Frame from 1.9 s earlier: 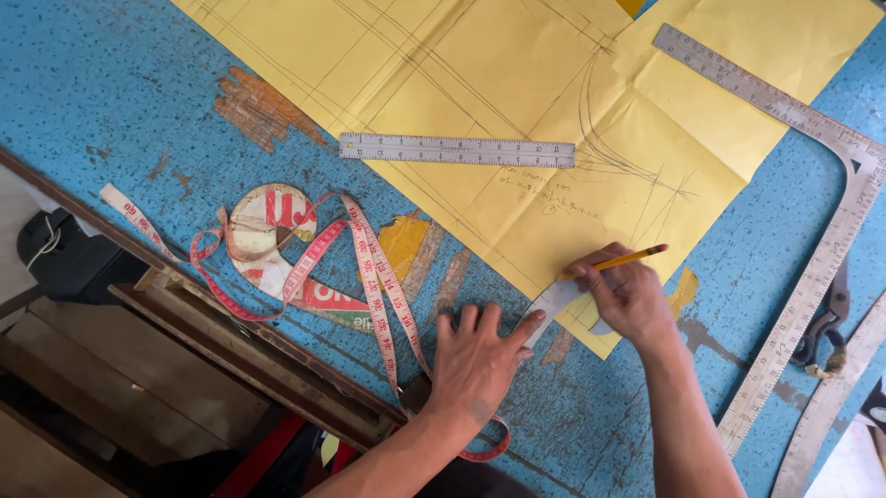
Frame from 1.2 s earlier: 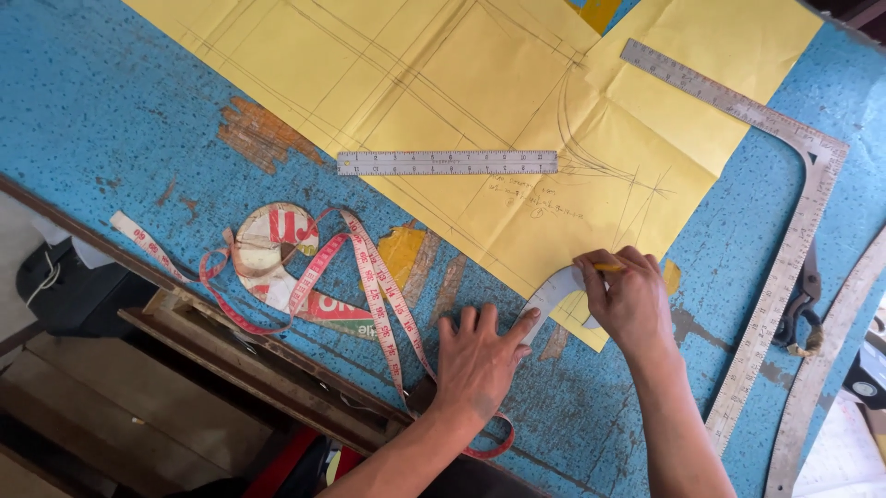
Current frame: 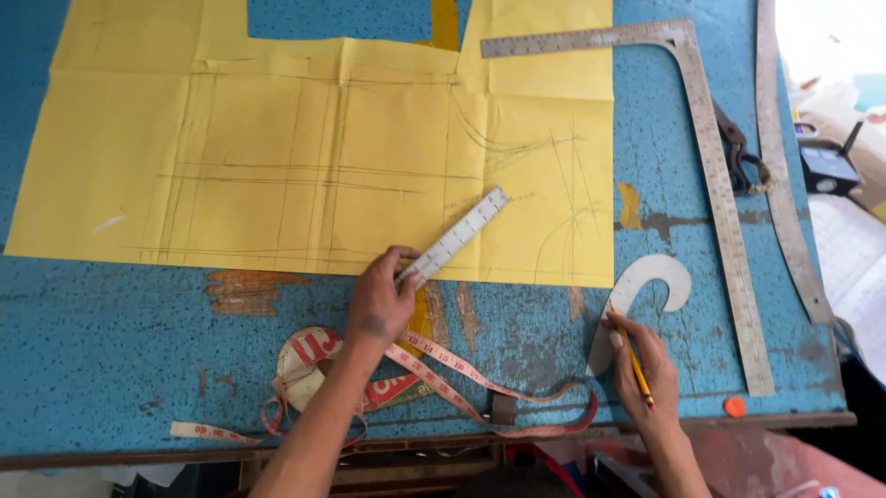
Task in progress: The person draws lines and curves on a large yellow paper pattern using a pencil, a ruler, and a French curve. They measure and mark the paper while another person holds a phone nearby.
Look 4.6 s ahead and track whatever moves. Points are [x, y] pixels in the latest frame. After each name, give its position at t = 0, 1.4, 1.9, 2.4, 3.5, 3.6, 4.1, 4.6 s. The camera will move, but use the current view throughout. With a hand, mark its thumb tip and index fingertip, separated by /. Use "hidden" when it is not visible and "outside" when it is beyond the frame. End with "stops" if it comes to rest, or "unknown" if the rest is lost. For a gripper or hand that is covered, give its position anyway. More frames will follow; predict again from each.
short straight metal ruler: [440, 250] [468, 324] [503, 348] [478, 349] [440, 367] [392, 398] outside outside
yellow pencil: [634, 362] [612, 356] [590, 298] [596, 293] [556, 328] [552, 329] [546, 380] [546, 380]
left hand: [416, 279]/[417, 263] [437, 359]/[436, 339] [497, 391]/[485, 372] [494, 389]/[462, 370] [448, 424]/[431, 410] [412, 454]/[395, 442] outside outside
right hand: [615, 337]/[608, 318] [587, 339]/[582, 318] [569, 293]/[553, 278] [575, 294]/[557, 278] [573, 349]/[599, 341] [570, 352]/[598, 344] [514, 464]/[509, 452] [383, 474]/[399, 443]

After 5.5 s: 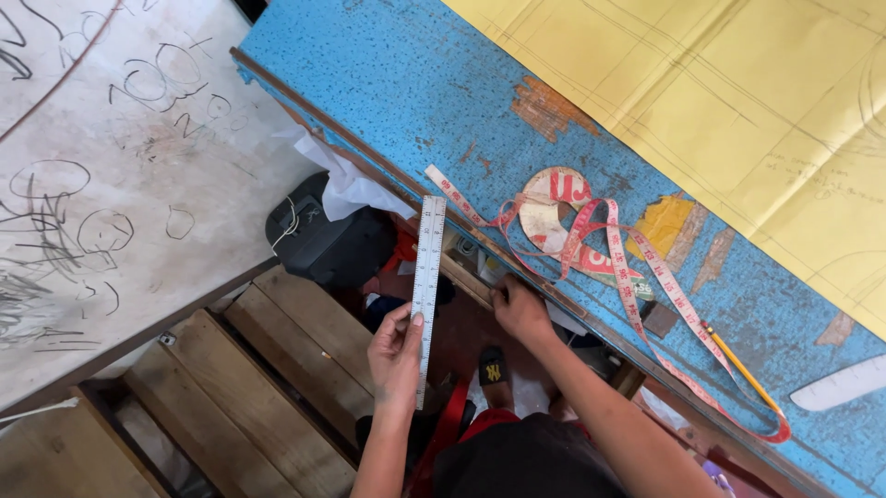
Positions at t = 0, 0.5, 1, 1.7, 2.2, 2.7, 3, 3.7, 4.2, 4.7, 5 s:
short straight metal ruler: [425, 299] [429, 303] [431, 298] [445, 283] [459, 283] [583, 290] [741, 326] [749, 332] stops
silver-grey pen: hidden [549, 272] [819, 307] outside outside outside outside outside outside outside outside
wooden drawer: [498, 304] [508, 326] stops
left hand: [423, 315]/[418, 302] [423, 322]/[421, 310] [426, 316]/[420, 302] [444, 305]/[434, 293] [459, 304]/[448, 292] [570, 324]/[561, 304] [706, 346]/[703, 332] [728, 361]/[715, 341] stops
right hand: [492, 292]/[497, 289] [555, 314]/[545, 309] [796, 292]/[798, 285] [861, 303]/[852, 297] [878, 322]/[869, 315] outside/[877, 327] outside [879, 310]/[865, 297] [853, 286]/[841, 279] [852, 281]/[841, 275] outside/[883, 283]

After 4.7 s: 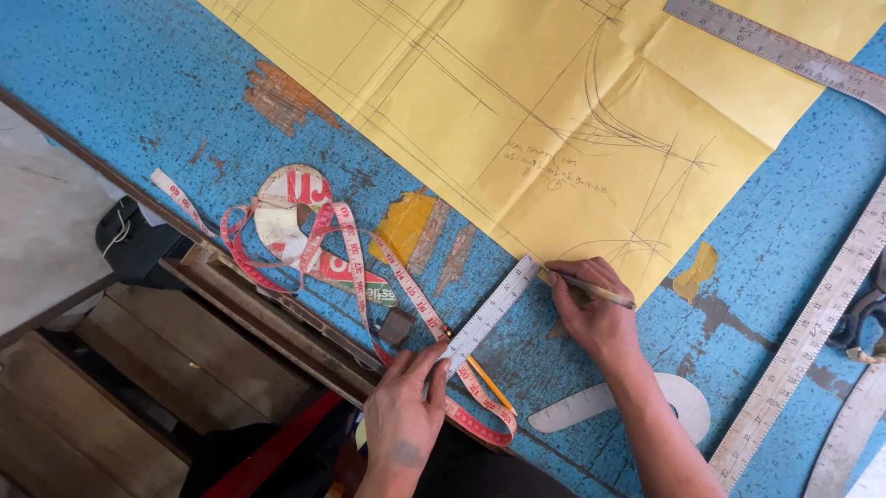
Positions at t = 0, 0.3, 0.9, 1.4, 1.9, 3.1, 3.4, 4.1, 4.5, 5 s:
short straight metal ruler: [473, 333] [474, 332] [483, 320] [488, 316] [487, 316] [435, 287] stops
silver-grey pen: [590, 288] [611, 295] [621, 274] [620, 274] [608, 269] [604, 294] [595, 281] [572, 238] [562, 234] [551, 234]
left hand: [446, 363]/[445, 341] [444, 364]/[444, 340] [460, 351]/[458, 329] [463, 346]/[461, 326] [463, 345]/[459, 324] [407, 316]/[410, 298] stops
right hand: [552, 275]/[549, 268] [574, 278]/[567, 277] [580, 261]/[574, 252] [582, 263]/[576, 253] [573, 259]/[568, 251] [566, 283]/[563, 269] [558, 270]/[553, 257] [534, 230]/[532, 220] [528, 230]/[523, 224] [520, 229]/[517, 224]

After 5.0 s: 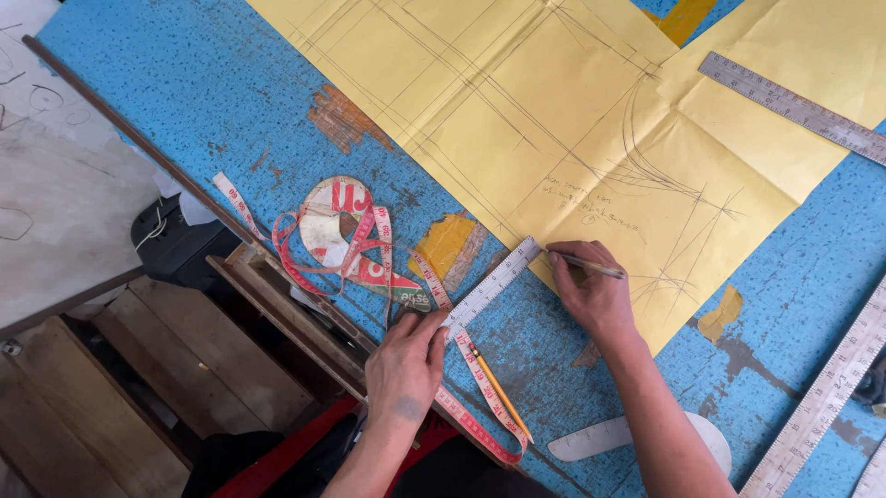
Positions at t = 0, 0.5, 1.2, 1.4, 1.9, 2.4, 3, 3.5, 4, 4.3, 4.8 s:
short straight metal ruler: [469, 306] [467, 310] [423, 273] [384, 229] [370, 218] [374, 209] [325, 186] [345, 194] [359, 203] stops
silver-grey pen: [583, 263] [596, 316] [486, 358] [412, 343] [399, 362] [415, 370] [367, 262] [394, 303] [433, 259] [460, 184] [463, 155]
red and white measuring tape: [383, 249] [383, 249] [383, 249] [384, 268] [389, 268] [383, 271] [344, 272] [368, 304] [392, 296] stops
printed cardboard curve template: [341, 228] [341, 228] [341, 228] [340, 224] [352, 236] [354, 243] [350, 241] [380, 280] [385, 287] stops
left hand: [443, 330]/[444, 310] [442, 330]/[443, 310] [398, 311]/[401, 286] [358, 253]/[360, 239] [346, 240]/[350, 226] [347, 228]/[351, 219] [301, 220]/[305, 206] [317, 211]/[326, 205] [333, 223]/[339, 212] stops
right hand: [554, 256]/[550, 250] [565, 302]/[561, 294] [460, 334]/[446, 312] [388, 332]/[374, 301] [384, 344]/[368, 326] [399, 358]/[391, 353] [348, 260]/[347, 224] [382, 298]/[371, 274] [408, 237]/[407, 226] [443, 177]/[440, 158] [437, 148]/[437, 146]

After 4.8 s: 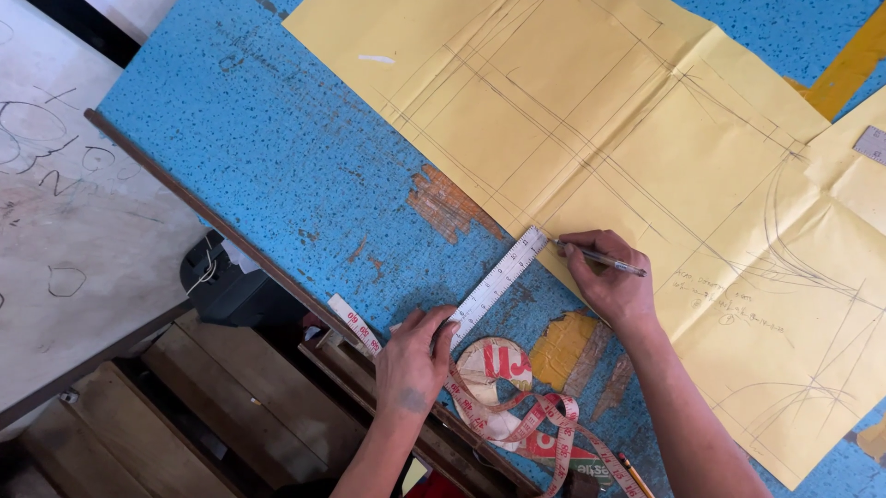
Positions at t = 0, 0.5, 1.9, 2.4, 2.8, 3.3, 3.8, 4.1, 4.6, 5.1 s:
short straight metal ruler: [479, 300] [448, 269] [370, 204] [371, 201] [374, 208] [419, 232] [465, 192] stops
silver-grey pen: [598, 257] [605, 260] [485, 153] [476, 150] [589, 223] outside [618, 292] [575, 240] [481, 160] [480, 162]
left hand: [455, 327]/[454, 309] [423, 294]/[428, 281] [346, 220]/[351, 216] [340, 217]/[348, 213] [341, 235]/[347, 217] [411, 251]/[403, 236] [480, 213]/[447, 184] [491, 214]/[437, 158] stops
right hand: [566, 248]/[563, 242] [573, 247]/[569, 244] [459, 151]/[450, 144] [453, 150]/[448, 146] [561, 200]/[552, 186] outside/[885, 446] [595, 289]/[589, 257] [549, 236]/[549, 218] [460, 160]/[453, 142] [463, 160]/[453, 146]

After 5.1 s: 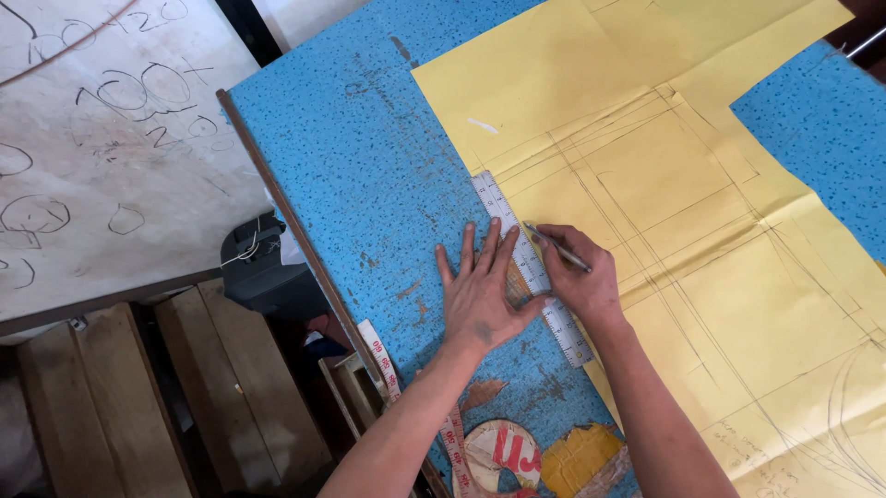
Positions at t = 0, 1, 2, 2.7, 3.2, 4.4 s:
short straight metal ruler: [532, 268] [539, 270] [539, 269] [540, 270] [539, 271] [515, 233]
silver-grey pen: [558, 249] [554, 231] [555, 232] [641, 345] [629, 332] [553, 219]
left hand: [551, 297]/[517, 228] [559, 308]/[524, 232] [565, 306]/[524, 230] [571, 309]/[524, 233] [570, 309]/[522, 233] [540, 263]/[499, 192]
right hand: [542, 242]/[537, 226] [539, 228]/[529, 220] [539, 226]/[533, 219] [619, 342]/[609, 339] [600, 331]/[602, 334] [537, 217]/[534, 224]

